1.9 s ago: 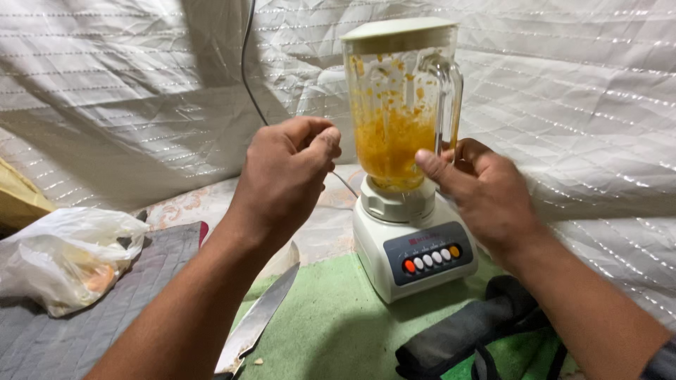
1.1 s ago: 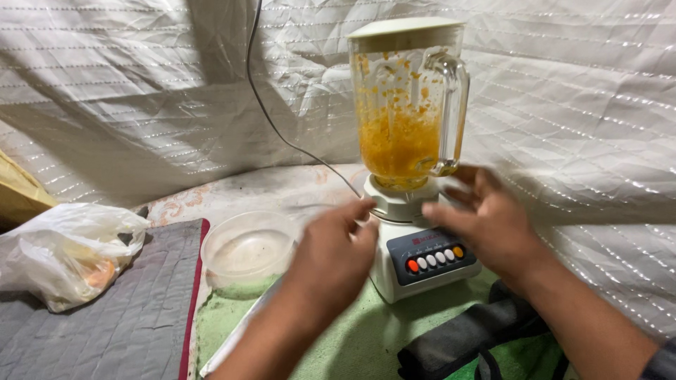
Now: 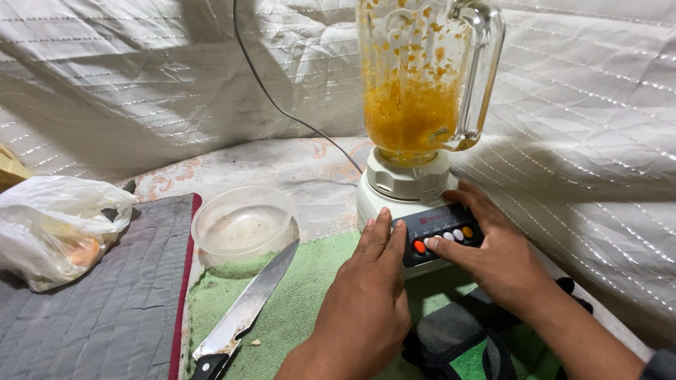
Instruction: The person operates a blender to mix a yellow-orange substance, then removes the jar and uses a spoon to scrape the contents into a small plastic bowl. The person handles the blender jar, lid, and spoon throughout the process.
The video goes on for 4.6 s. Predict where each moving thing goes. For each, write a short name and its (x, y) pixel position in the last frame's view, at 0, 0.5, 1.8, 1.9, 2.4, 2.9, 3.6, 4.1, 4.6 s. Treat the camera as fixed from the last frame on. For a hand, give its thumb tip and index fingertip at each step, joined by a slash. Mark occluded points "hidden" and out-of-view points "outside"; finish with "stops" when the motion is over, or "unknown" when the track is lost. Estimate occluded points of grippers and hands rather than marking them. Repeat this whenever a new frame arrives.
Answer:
left hand: (396, 281)/(396, 226) (393, 285)/(393, 226) (389, 287)/(392, 225) (388, 286)/(392, 225) (395, 250)/(393, 217) (464, 171)/(446, 109) (461, 201)/(442, 125) (461, 202)/(443, 126) (467, 199)/(443, 121)
right hand: (425, 242)/(447, 190) (429, 244)/(445, 191) (424, 240)/(446, 189) (423, 241)/(445, 190) (425, 236)/(445, 192) (426, 242)/(443, 177) (434, 246)/(448, 181) stops

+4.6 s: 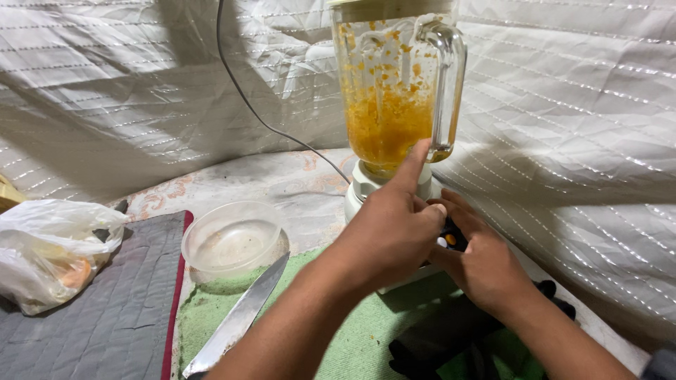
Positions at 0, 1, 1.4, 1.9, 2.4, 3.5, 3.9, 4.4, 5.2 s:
left hand: (443, 206)/(419, 134) (430, 160)/(437, 117) (429, 160)/(430, 117) (427, 163)/(425, 117) (425, 166)/(432, 116) (417, 169)/(421, 115) (387, 213)/(388, 194) (385, 248)/(403, 229) (382, 242)/(395, 225)

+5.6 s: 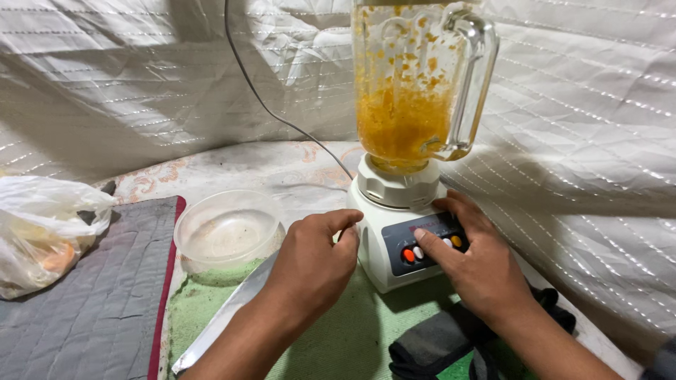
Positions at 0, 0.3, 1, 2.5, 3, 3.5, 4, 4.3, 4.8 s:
metal spoon: hidden hidden (99, 194) (120, 208) (162, 157) (192, 217) (207, 251) (224, 294) (239, 336)
small clear plastic bowl: (227, 230) (227, 230) (227, 230) (227, 230) (227, 230) (227, 230) (270, 260) (292, 307) (286, 320)
left hand: (353, 226)/(360, 214) (324, 226)/(331, 218) (158, 216)/(170, 208) (96, 224)/(95, 227) (154, 175)/(154, 181) (193, 238)/(185, 248) (211, 272)/(214, 297) (231, 307)/(230, 337) (229, 342)/(212, 329)
right hand: (419, 233)/(440, 203) (415, 215)/(440, 196) (300, 300)/(309, 305) (301, 287)/(315, 305) (299, 285)/(313, 305) (299, 282)/(313, 298) (330, 269)/(317, 299) (353, 274)/(332, 272) (327, 309)/(335, 273)

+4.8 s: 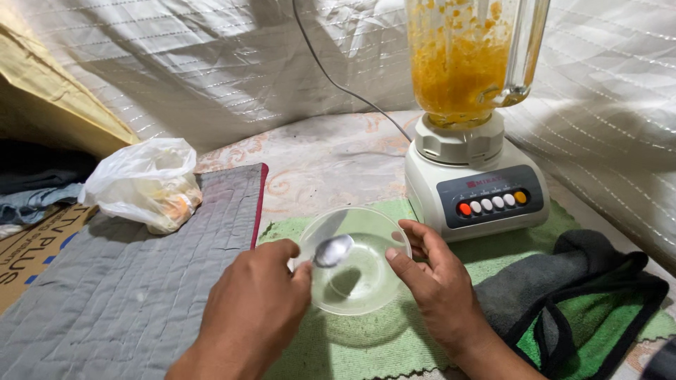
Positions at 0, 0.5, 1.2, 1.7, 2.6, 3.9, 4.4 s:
metal spoon: (314, 265) (329, 295) stops
small clear plastic bowl: (353, 261) (348, 268) (345, 278) (345, 273) (344, 275) (366, 314) (422, 302)
kitchen knife with black handle: (317, 237) (317, 237) (278, 291) (204, 230) (196, 230) stops
left hand: (306, 268)/(291, 260) (278, 274)/(279, 282) (268, 334)/(252, 306) (200, 253)/(187, 249) (253, 254)/(252, 249) (310, 307)/(318, 284) (303, 221)/(302, 216)
right hand: (392, 248)/(399, 222) (390, 267)/(392, 234) (380, 260)/(382, 241) (390, 246)/(379, 240) (409, 232)/(379, 248) (453, 227)/(434, 262) (510, 169)/(497, 181)

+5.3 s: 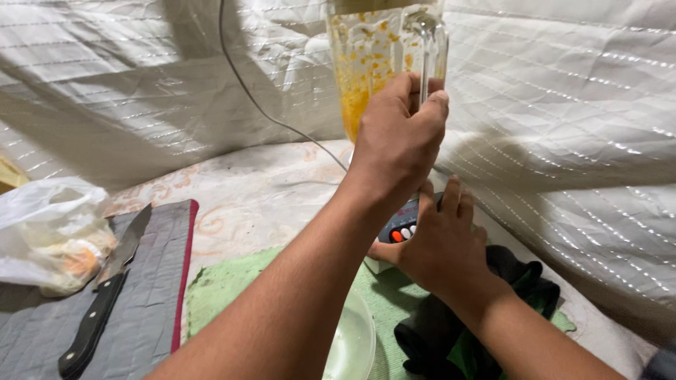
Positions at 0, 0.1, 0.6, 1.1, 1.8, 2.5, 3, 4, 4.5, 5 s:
clear blender jar with white lid: (378, 84) (379, 84) (385, 82) (383, 82) (391, 79) (388, 75) (388, 76) (387, 73) (384, 49) (292, 72)
left hand: (438, 98)/(438, 100) (454, 70)/(453, 100) (461, 51)/(450, 106) (465, 49)/(446, 103) (475, 50)/(467, 107) (504, 44)/(487, 93) (388, 115)/(398, 146) (372, 106)/(352, 87) (369, 84)/(334, 61) (281, 111)/(262, 76)
right hand: (365, 255)/(428, 177) (362, 254)/(428, 173) (364, 256)/(428, 174) (366, 256)/(431, 179) (377, 250)/(436, 179) (381, 237)/(410, 178) (388, 214)/(442, 179) (440, 104)/(429, 92) (445, 78)/(432, 66) (371, 113)/(343, 86)

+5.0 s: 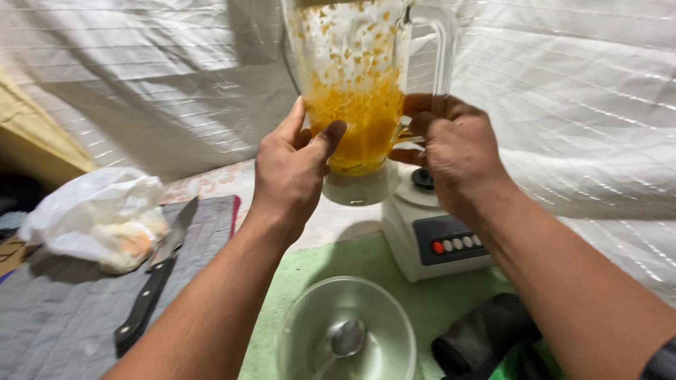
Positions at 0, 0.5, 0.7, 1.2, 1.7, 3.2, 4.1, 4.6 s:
clear blender jar with white lid: (353, 87) (296, 158) (291, 173) (298, 194) (309, 191) stops
white blender base with buttons: (438, 226) (438, 226) (438, 226) (438, 226) (438, 226) (448, 221) (452, 210) (453, 180)
left hand: (340, 124)/(322, 88) (288, 196)/(270, 163) (282, 206)/(269, 176) (243, 181)/(268, 228) (232, 114)/(262, 148) (435, 260)/(410, 236) (447, 233)/(416, 228) (459, 204)/(401, 178)
right hand: (425, 131)/(400, 103) (352, 186)/(337, 172) (347, 202)/(333, 185) (352, 221)/(341, 200) (351, 225)/(361, 210) (501, 222)/(498, 241) (487, 205)/(485, 222) (484, 171)/(482, 179)

